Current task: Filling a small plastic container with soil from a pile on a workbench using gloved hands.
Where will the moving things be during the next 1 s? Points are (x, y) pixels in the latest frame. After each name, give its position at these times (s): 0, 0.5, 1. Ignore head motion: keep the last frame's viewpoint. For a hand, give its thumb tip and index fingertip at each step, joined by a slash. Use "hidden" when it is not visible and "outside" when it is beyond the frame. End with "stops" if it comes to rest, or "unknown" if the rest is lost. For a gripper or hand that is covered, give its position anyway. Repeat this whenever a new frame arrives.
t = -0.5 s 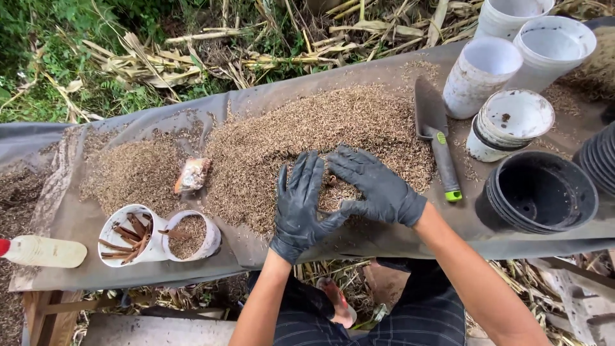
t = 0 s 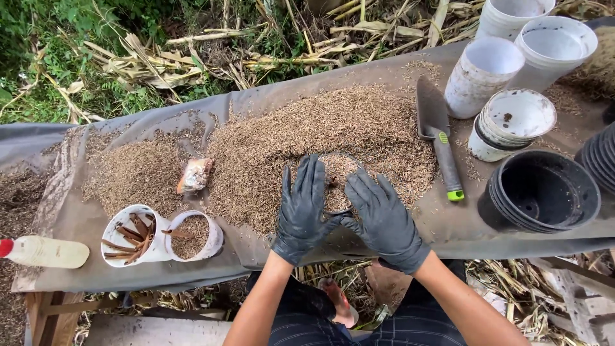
left hand: (348, 221)/(323, 163) (343, 209)/(354, 194) (345, 208)/(349, 193)
right hand: (339, 223)/(344, 185) (355, 206)/(347, 192) (369, 204)/(356, 176)

